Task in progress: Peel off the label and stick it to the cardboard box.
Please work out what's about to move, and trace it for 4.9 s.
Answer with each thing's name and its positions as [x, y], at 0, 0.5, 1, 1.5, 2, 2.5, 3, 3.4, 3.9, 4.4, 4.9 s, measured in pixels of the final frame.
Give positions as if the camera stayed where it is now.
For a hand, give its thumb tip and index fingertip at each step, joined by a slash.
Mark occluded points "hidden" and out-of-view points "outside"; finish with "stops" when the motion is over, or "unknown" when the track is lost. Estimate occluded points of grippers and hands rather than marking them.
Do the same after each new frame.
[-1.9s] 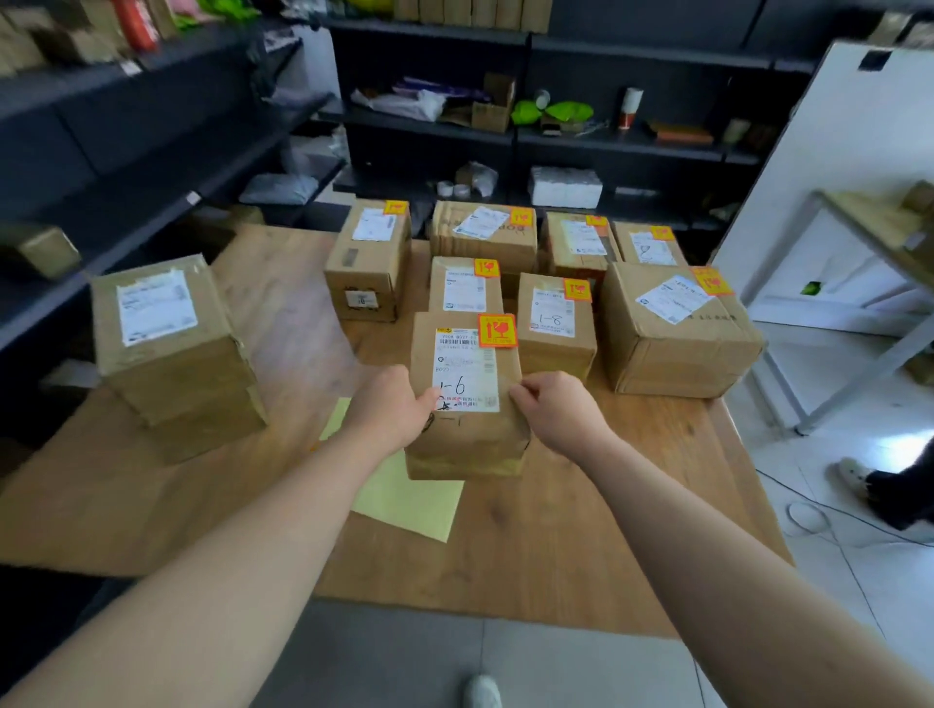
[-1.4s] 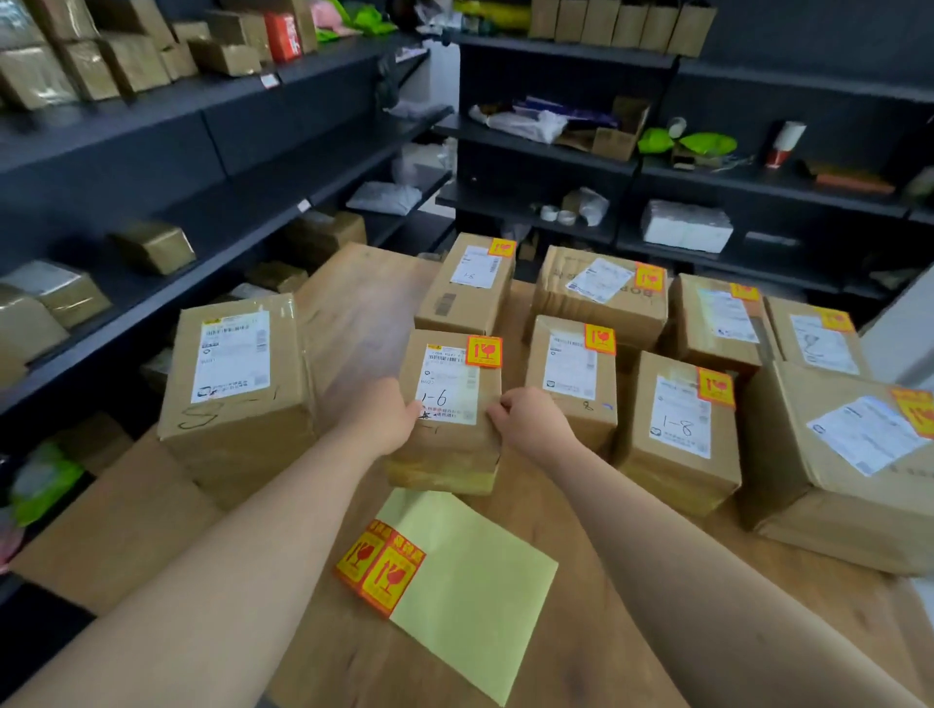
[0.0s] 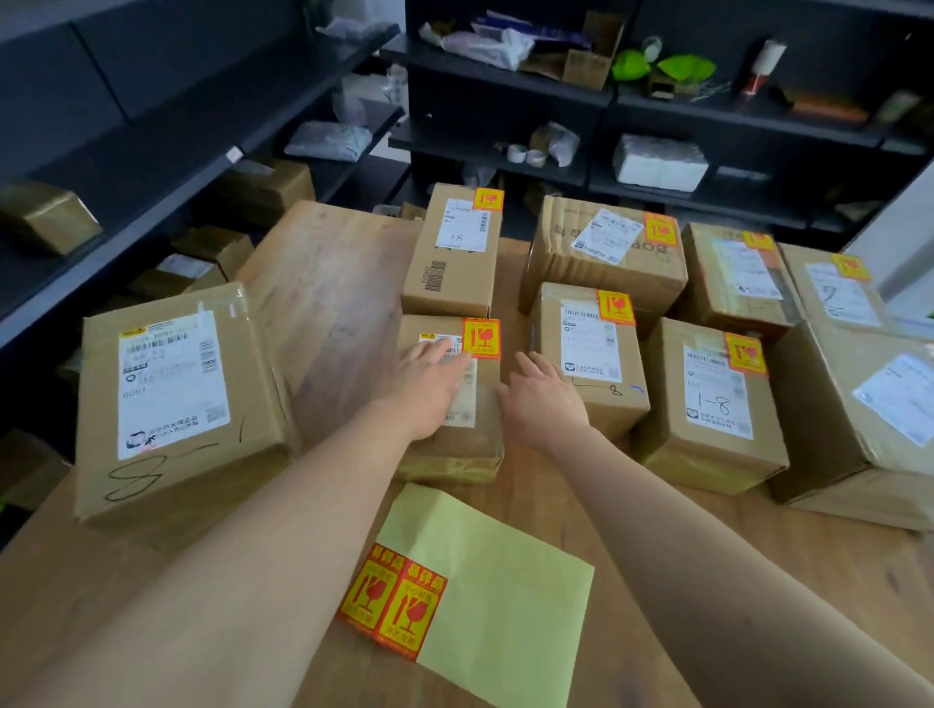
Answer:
cardboard box marked 8-1: [182, 409] [182, 409] [182, 409] [191, 402] [247, 443] [656, 646] [741, 661] stops
red and yellow fragile sticker: [410, 610] [410, 610] [410, 610] [410, 610] [410, 610] [410, 610] [410, 610] [410, 610] [410, 610] [420, 622] [476, 663]
red and yellow fragile sticker: [372, 588] [372, 588] [372, 588] [372, 588] [372, 588] [372, 588] [372, 588] [372, 588] [372, 588] [389, 627] [426, 666]
left hand: [454, 373]/[468, 344] [450, 364]/[468, 324] [442, 337]/[431, 327] [156, 449]/[83, 403] [185, 510]/[161, 488] outside/[575, 682] outside/[678, 688] [571, 656]/[530, 642] [398, 586]/[366, 550] [430, 606]/[399, 575] [451, 596]/[445, 592]
right hand: [502, 386]/[504, 368] [500, 371]/[496, 325] [481, 352]/[479, 326] [257, 415]/[295, 376] [262, 487]/[312, 489] outside outside [706, 675]/[713, 597] [491, 640]/[500, 586] [497, 665]/[488, 604] [485, 621]/[482, 602]

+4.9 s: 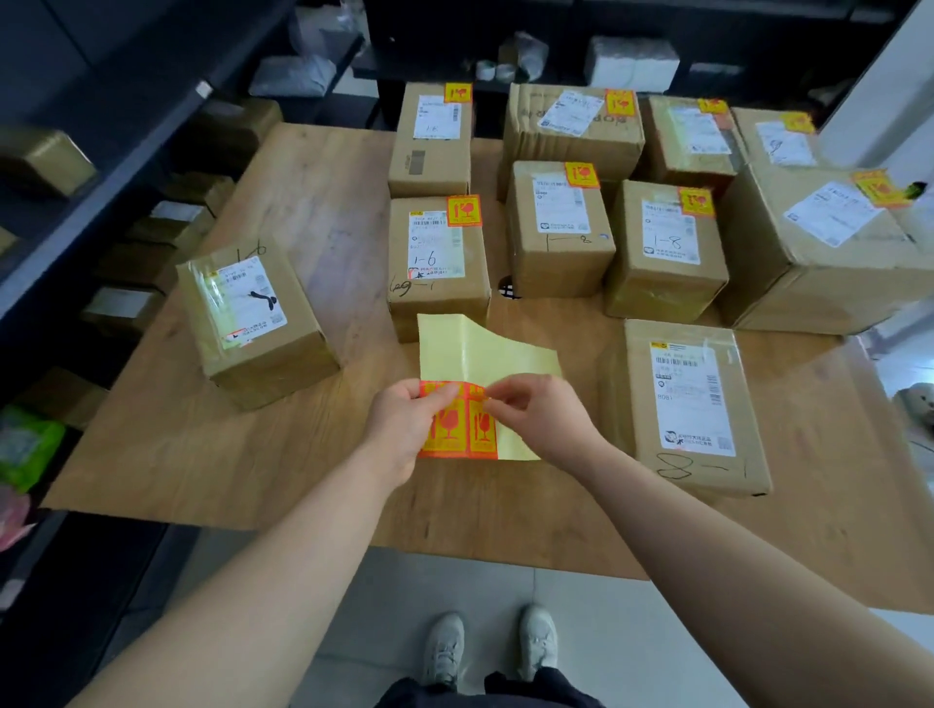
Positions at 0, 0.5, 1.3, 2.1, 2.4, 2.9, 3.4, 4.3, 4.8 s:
yellow-green sticker backing sheet: [479, 382] [497, 363] [483, 367] [442, 409] stops
red and yellow fragile sticker: [482, 422] [508, 421] [527, 395] [544, 412] [554, 409] [652, 374] [743, 330] [723, 341] [721, 343]
red and yellow fragile sticker: [444, 423] [455, 421] [472, 418] [383, 464] stops
left hand: [458, 386]/[453, 389] [507, 381]/[497, 366] [464, 385]/[453, 369] [511, 417]/[490, 401] [532, 396]/[529, 406] [625, 364]/[616, 374] [724, 324]/[711, 340] [703, 338]/[691, 350] [703, 340]/[691, 350]
right hand: [486, 400]/[483, 394] [515, 374]/[510, 380] [554, 390]/[553, 402] [561, 393]/[564, 397] [560, 375]/[567, 399] [672, 380]/[666, 394] [757, 332]/[755, 347] [732, 342]/[738, 357] [730, 344]/[737, 357]

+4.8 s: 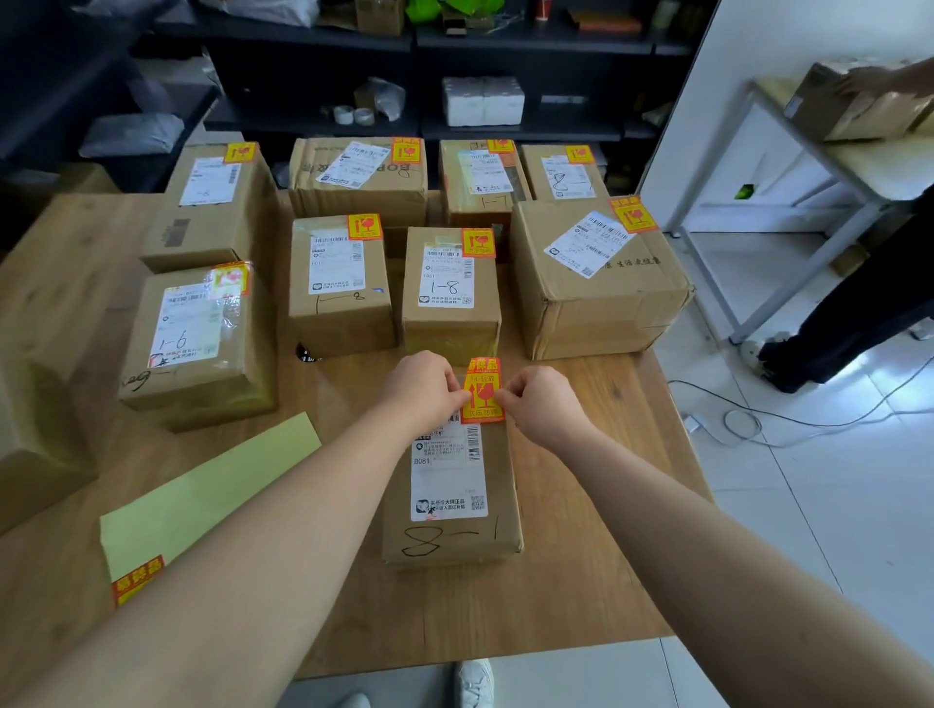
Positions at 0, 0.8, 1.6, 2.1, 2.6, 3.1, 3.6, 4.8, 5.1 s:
cardboard box marked 8-1: [451, 474] [451, 474] [451, 474] [451, 474] [451, 474] [451, 474] [454, 474] [635, 430] [635, 430]
red and yellow fragile sticker: [482, 391] [480, 391] [480, 398] [479, 398] [481, 398] [481, 398] [486, 404] [660, 376] [660, 376]
left hand: [469, 390]/[455, 402] [461, 378]/[472, 371] [463, 374]/[464, 365] [467, 386]/[458, 366] [450, 390]/[455, 355] [443, 405]/[446, 363] [419, 473]/[398, 476] [509, 423]/[489, 436] [239, 499]/[211, 507]
right hand: [496, 388]/[506, 400] [496, 385]/[484, 372] [489, 376]/[488, 370] [493, 388]/[494, 363] [506, 402]/[518, 359] [497, 413]/[509, 374] [500, 474]/[512, 499] [579, 390]/[583, 382] [326, 429]/[344, 430]

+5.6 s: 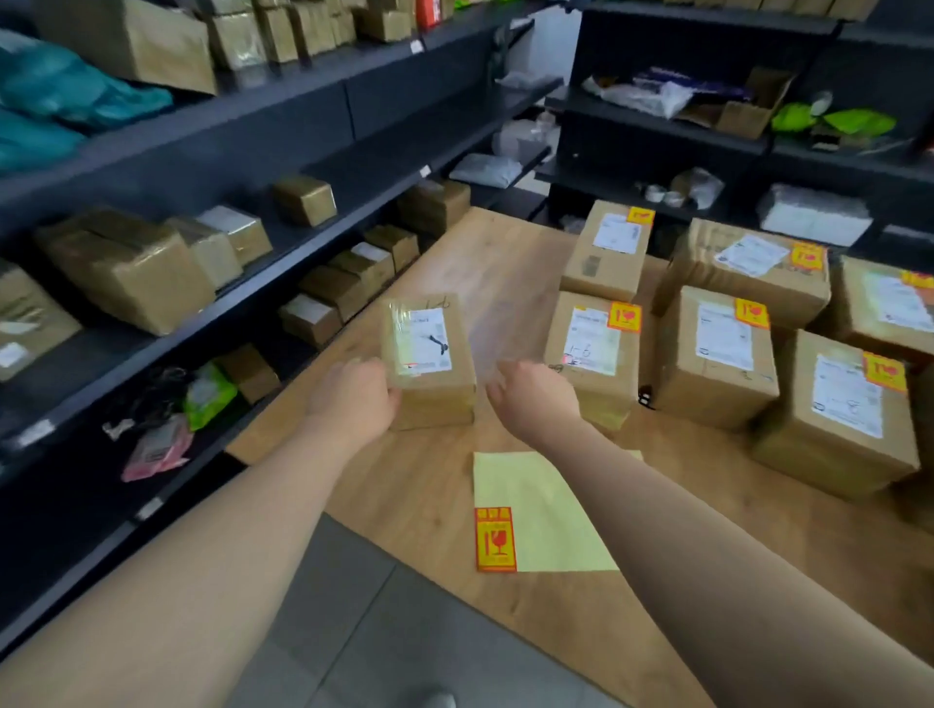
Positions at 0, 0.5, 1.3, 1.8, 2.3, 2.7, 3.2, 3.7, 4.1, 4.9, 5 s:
taped cardboard box with black scribble on its label: [428, 358] [429, 357] [626, 511] [776, 614] stops
yellow-green sticker backing sheet: [543, 511] [543, 511] [543, 511] [543, 511] [543, 511] [543, 511] [559, 505] [563, 499] [563, 480] [547, 480] [542, 475]
red and yellow fragile sticker: [495, 539] [495, 539] [495, 539] [495, 539] [495, 539] [495, 539] [495, 541] [492, 538] [509, 526] [494, 520] [493, 518]
left hand: [394, 380]/[378, 387] [401, 366]/[387, 366] [608, 534]/[571, 530] [754, 631]/[707, 592] [647, 562]/[616, 553] [477, 500]/[462, 485] [500, 498]/[481, 459] [491, 495]/[484, 492] [505, 475]/[504, 455] [491, 462]/[489, 452] [486, 461]/[487, 453]
right hand: [499, 376]/[504, 384] [457, 371]/[468, 364] [685, 560]/[696, 539] [849, 693]/[870, 691] [752, 587]/[758, 561] [563, 523]/[574, 500] [542, 537]/[556, 501] [546, 535]/[557, 497] [519, 494]/[523, 472] [506, 489]/[511, 489] [504, 491]/[507, 490]

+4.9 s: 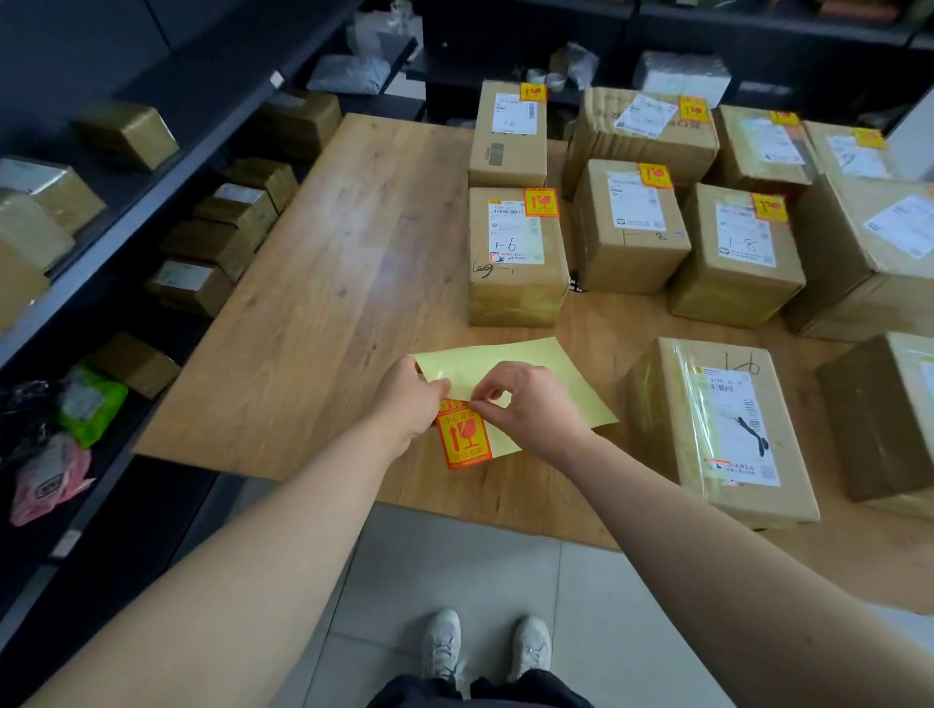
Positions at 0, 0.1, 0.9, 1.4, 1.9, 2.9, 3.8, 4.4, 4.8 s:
yellow-green sticker backing sheet: [504, 382] [498, 379] [463, 376] [446, 392] [448, 402] stops
red and yellow fragile sticker: [463, 434] [461, 433] [452, 424] [467, 396] [535, 395] [751, 342] [745, 341] [743, 367] [739, 367]
left hand: [446, 380]/[441, 370] [440, 380]/[439, 372] [408, 388]/[407, 377] [380, 397]/[369, 382] [493, 367]/[486, 377] [728, 336]/[725, 343] [740, 342]/[737, 345] [739, 365]/[720, 342] [741, 368]/[725, 342]
right hand: [469, 400]/[473, 399] [467, 402]/[469, 400] [483, 418]/[484, 417] [501, 390]/[503, 388] [559, 378]/[564, 381] [790, 334]/[786, 337] [773, 348]/[774, 363] [776, 372]/[780, 396] [768, 370]/[767, 394]

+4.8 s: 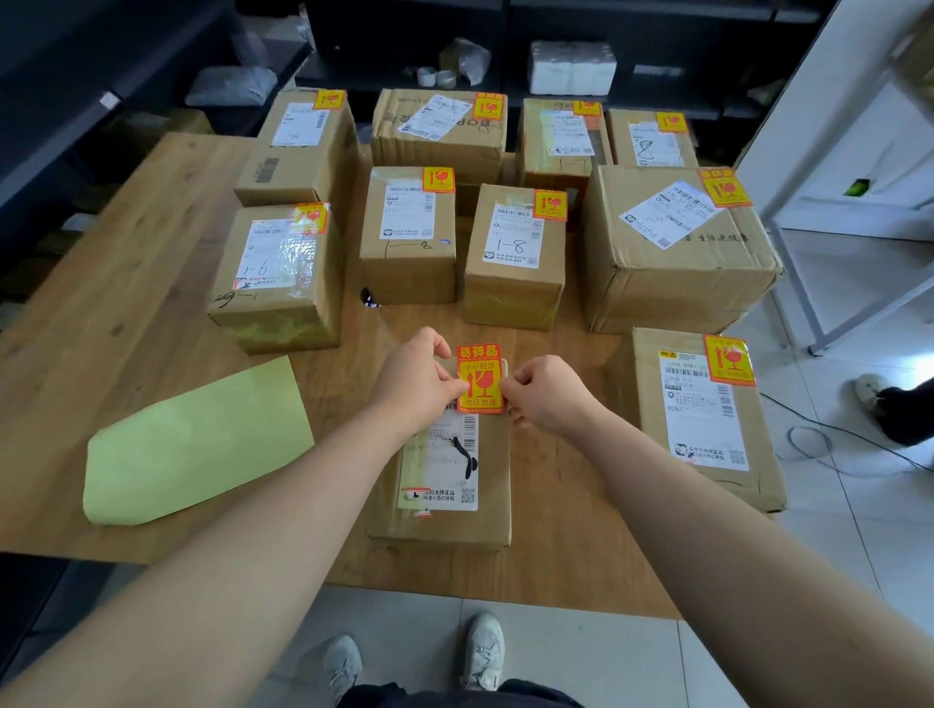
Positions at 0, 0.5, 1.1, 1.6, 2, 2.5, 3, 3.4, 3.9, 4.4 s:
left hand: [470, 382]/[450, 357] [473, 378]/[454, 356] [474, 382]/[453, 355] [468, 385]/[464, 376] [468, 379]/[486, 349] [473, 376]/[474, 348] [474, 398]/[466, 345] [460, 379]/[468, 341] [454, 391]/[465, 352] [404, 455]/[378, 480]
right hand: [505, 381]/[511, 405] [508, 386]/[510, 404] [511, 386]/[512, 404] [507, 384]/[518, 402] [495, 375]/[492, 358] [490, 368]/[496, 352] [490, 390]/[515, 363] [493, 394]/[501, 347] [500, 406]/[506, 372] [501, 464]/[516, 490]

